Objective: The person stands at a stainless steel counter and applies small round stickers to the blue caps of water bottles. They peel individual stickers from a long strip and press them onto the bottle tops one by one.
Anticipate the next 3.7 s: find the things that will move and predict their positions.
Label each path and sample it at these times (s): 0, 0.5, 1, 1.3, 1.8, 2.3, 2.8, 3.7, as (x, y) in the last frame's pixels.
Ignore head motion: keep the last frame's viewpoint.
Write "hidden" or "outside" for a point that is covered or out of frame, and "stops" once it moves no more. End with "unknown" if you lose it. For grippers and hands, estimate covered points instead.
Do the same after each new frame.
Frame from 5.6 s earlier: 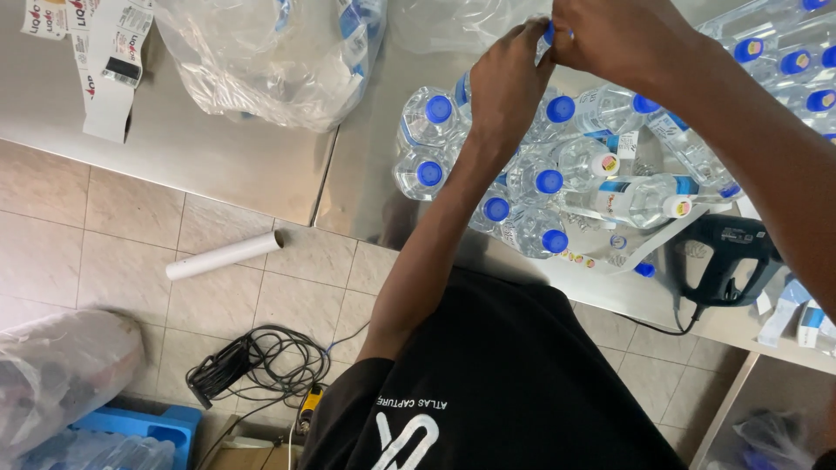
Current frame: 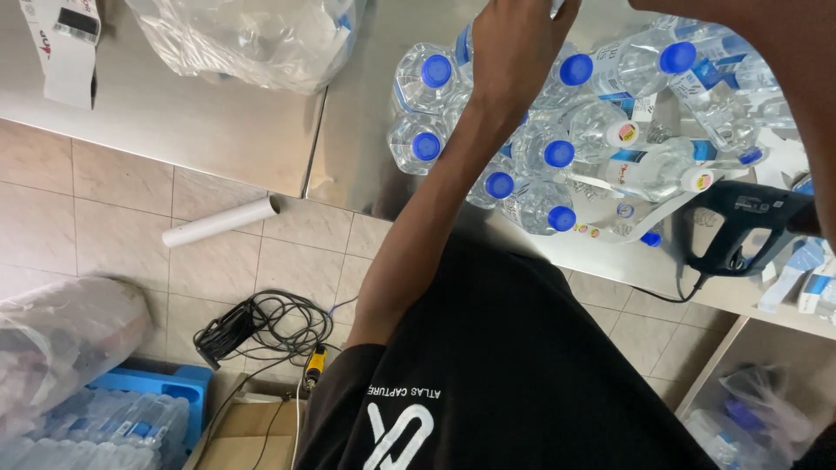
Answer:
long white strip of round stickers: (639, 230) (639, 230) (639, 230) (639, 230) (616, 230) (623, 224) (624, 223) (639, 230)

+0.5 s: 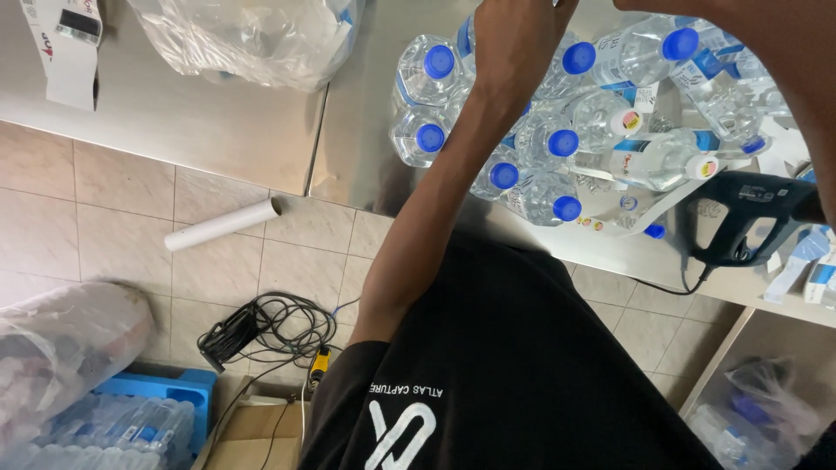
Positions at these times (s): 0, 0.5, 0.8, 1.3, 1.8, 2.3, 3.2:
long white strip of round stickers: (637, 225) (637, 225) (637, 225) (619, 226) (625, 220) (626, 218) (641, 225)

